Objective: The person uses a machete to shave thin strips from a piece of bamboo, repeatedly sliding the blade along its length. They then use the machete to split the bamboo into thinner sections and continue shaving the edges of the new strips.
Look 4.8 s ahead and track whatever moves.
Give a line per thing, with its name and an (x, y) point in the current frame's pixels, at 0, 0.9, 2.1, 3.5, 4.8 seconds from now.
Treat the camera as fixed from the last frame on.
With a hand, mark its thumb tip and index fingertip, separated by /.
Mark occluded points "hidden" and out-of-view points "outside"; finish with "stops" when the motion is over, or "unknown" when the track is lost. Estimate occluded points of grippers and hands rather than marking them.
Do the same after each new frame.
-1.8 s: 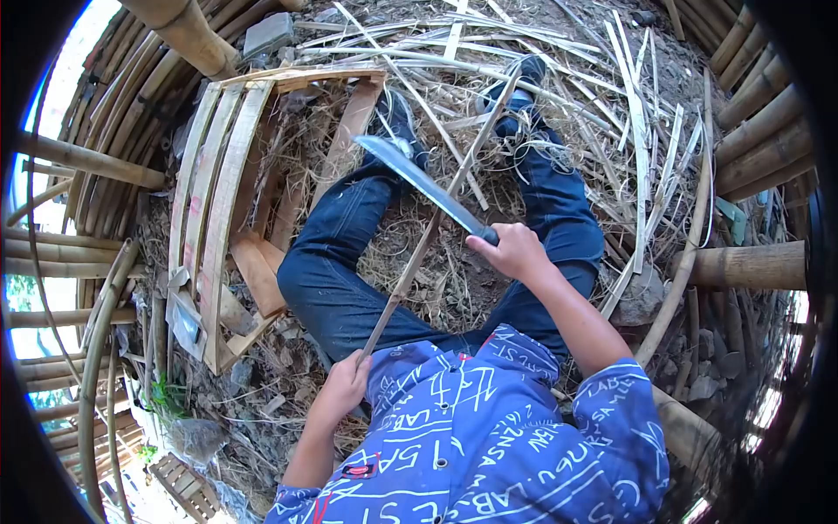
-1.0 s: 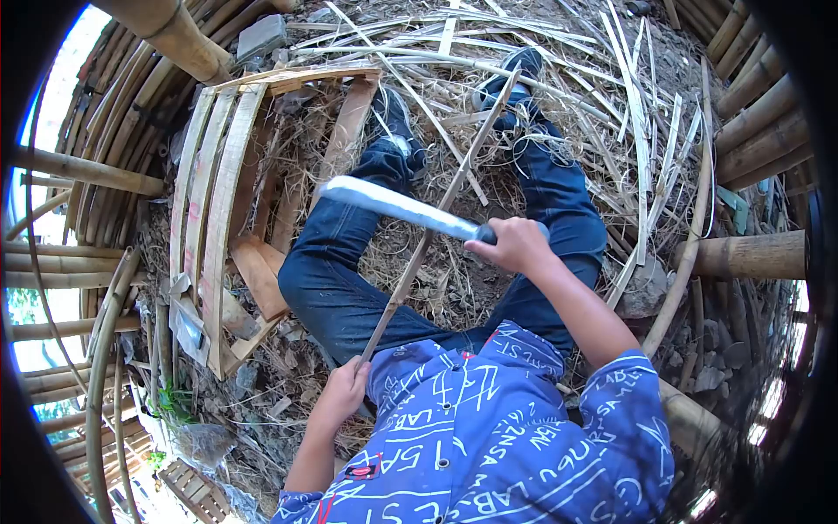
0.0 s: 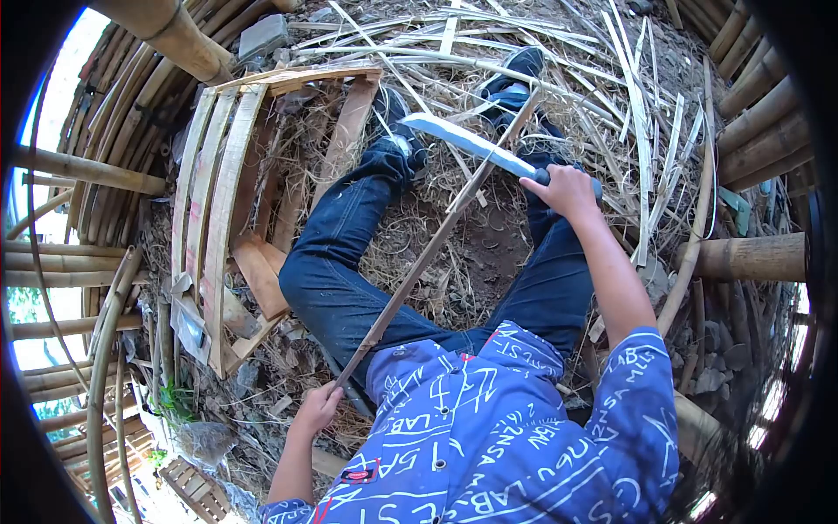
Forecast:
machete with dark handle: (491, 153) (453, 207) (496, 157) (677, 110) (647, 165)
long flat bamboo slat: (437, 241) (451, 235) (461, 231) (411, 205) (375, 175)
left hand: (341, 388)/(341, 388) (354, 385)/(351, 389) (358, 380)/(355, 387) (352, 373)/(355, 387) (319, 351)/(317, 359)
right hand: (521, 178)/(554, 180) (489, 230)/(525, 224) (537, 186)/(569, 182) (684, 112)/(663, 133) (661, 307)/(604, 318)

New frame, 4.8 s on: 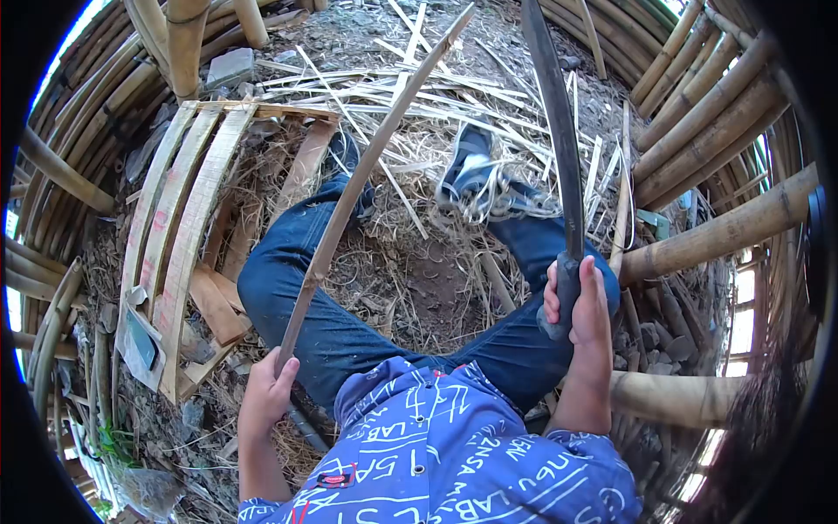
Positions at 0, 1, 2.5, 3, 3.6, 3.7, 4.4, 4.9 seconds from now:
machete with dark handle: (567, 164) (506, 138) (419, 202) (469, 157) (480, 150) (470, 146) (529, 130) (537, 134)
long flat bamboo slat: (354, 191) (406, 192) (457, 202) (468, 197) (470, 196) (474, 179) (474, 204) (455, 207)
left hand: (295, 356)/(290, 367) (319, 330)/(316, 340) (379, 328)/(378, 345) (385, 334)/(381, 351) (394, 316)/(392, 330) (403, 299)/(403, 315) (377, 341)/(370, 358) (329, 358)/(323, 372)
right hand: (594, 249)/(553, 279) (548, 230)/(535, 261) (472, 243)/(496, 247) (510, 201)/(529, 209) (516, 187)/(527, 201) (517, 188)/(525, 199) (551, 166)/(557, 189) (556, 167)/(572, 182)

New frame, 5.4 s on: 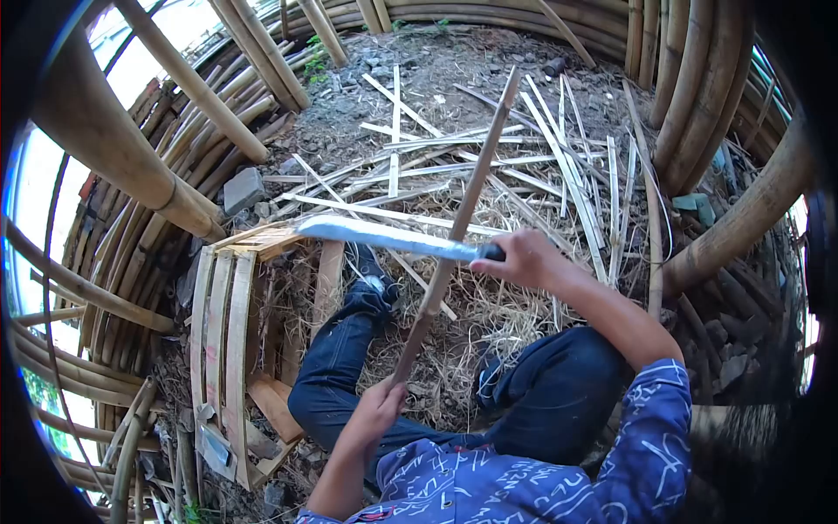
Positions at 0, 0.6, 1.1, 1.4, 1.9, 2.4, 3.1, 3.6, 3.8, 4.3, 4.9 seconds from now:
machete with dark handle: (412, 242) (452, 227) (503, 190) (409, 251) (434, 255) (497, 202) (418, 278) (458, 241) (461, 247) (410, 284) (452, 212)
long flat bamboo slat: (453, 244) (474, 251) (448, 286) (455, 243) (477, 254) (448, 292) (468, 240) (445, 279) (447, 282) (436, 264) (442, 278)
left hand: (401, 380)/(400, 394) (428, 400)/(425, 412) (386, 442)/(385, 455) (408, 390)/(407, 404) (429, 399)/(426, 412) (393, 443)/(392, 455) (427, 387)/(426, 398) (398, 429)/(399, 438) (394, 437)/(395, 445) (387, 436)/(386, 444) (375, 447)/(376, 453)
right hand: (472, 267)/(497, 259) (506, 252)/(537, 243) (543, 230)/(565, 235) (475, 273)/(498, 259) (496, 272)/(526, 253) (537, 236)/(560, 244) (485, 289)/(513, 264) (511, 258)/(537, 247) (516, 264)/(545, 248) (482, 288)/(502, 266) (506, 238)/(525, 228)

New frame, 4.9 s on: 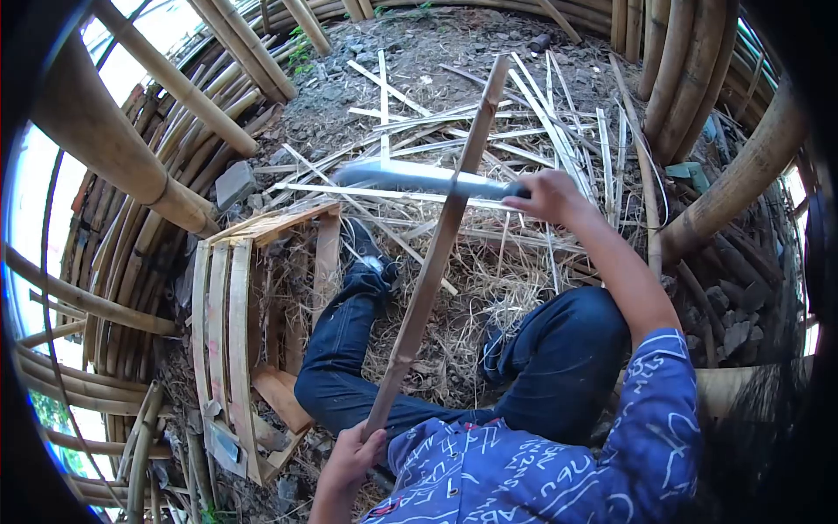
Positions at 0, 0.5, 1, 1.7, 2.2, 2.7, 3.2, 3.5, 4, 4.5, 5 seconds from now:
machete with dark handle: (445, 182) (489, 148) (574, 141) (528, 161) (591, 185) (410, 299) (442, 272) (441, 275) (433, 293) (469, 254) (399, 340)
long flat bamboo slat: (440, 249) (456, 268) (447, 305) (432, 239) (448, 272) (448, 298) (441, 322) stops
left hand: (384, 427)/(385, 433) (381, 443)/(378, 451) (351, 457)/(348, 458) (374, 394)/(369, 400) (410, 394)/(404, 405) (427, 405)/(418, 412) (392, 432)/(393, 445) (389, 431)/(390, 445) (393, 426)/(391, 437) stops
right hand: (502, 204)/(520, 195) (535, 185)/(555, 190) (598, 189)/(614, 205) (565, 192)/(589, 206) (590, 176)/(598, 206) (462, 325)/(488, 334) (478, 295)/(500, 298) (475, 303)/(494, 310) (468, 310)/(493, 306) (490, 276)/(508, 290) (442, 356)/(469, 351)

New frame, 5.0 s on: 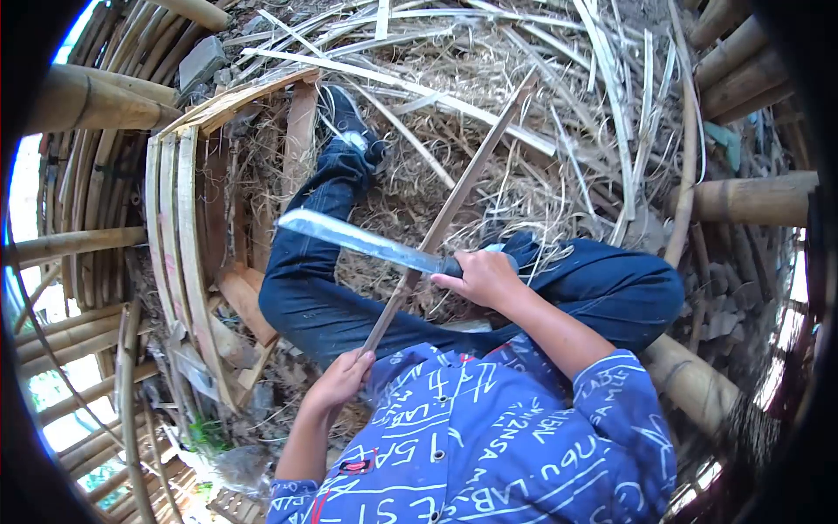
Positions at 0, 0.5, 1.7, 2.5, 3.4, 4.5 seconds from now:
machete with dark handle: (382, 248) (469, 153) (448, 185) (394, 233) (478, 148) (499, 128)
left hand: (371, 349)/(371, 367) (372, 351)/(372, 368) (350, 360)/(350, 369) (360, 351)/(359, 367) (361, 363)/(356, 382) (346, 365)/(337, 384)
right hand: (434, 275)/(466, 268) (498, 192)/(519, 203) (494, 229)/(514, 229) (449, 264)/(478, 256) (512, 185)/(530, 194) (520, 162)/(542, 178)

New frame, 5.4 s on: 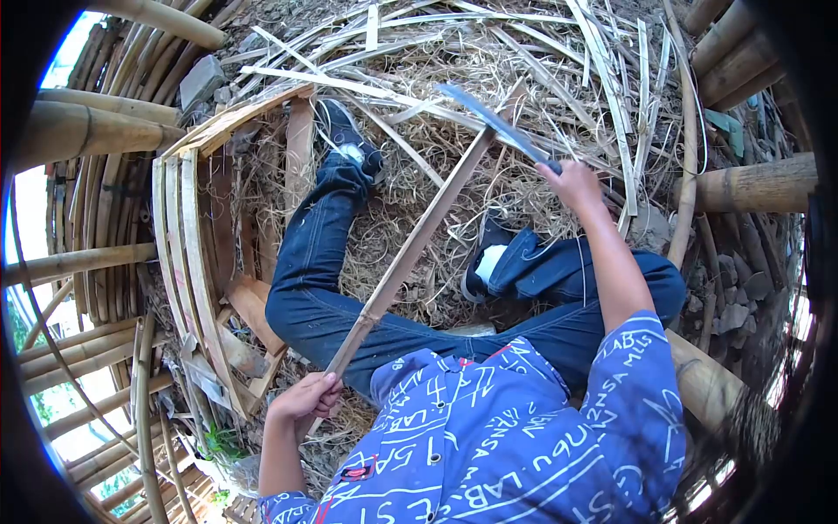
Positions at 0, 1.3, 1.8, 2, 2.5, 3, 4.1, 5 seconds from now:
machete with dark handle: (504, 128) (516, 127) (475, 150) (564, 118) (602, 115) (583, 152) (397, 215) (422, 205)
long flat bamboo slat: (420, 236) (422, 253) (419, 242) (439, 274) (371, 229) (357, 187) (453, 198) (461, 197)
left hand: (334, 371)/(327, 390) (327, 396)/(325, 413) (325, 387)/(317, 406) (319, 416)/(314, 435) (281, 407)/(278, 421) (327, 328)/(324, 346) (398, 316)/(390, 326) (399, 321)/(390, 330)
right hand: (537, 163)/(560, 176) (543, 156)/(569, 168) (518, 180)/(544, 183) (581, 142)/(600, 158) (615, 138)/(635, 161) (583, 140)/(588, 175) (443, 266)/(460, 277) (466, 240)/(499, 235)

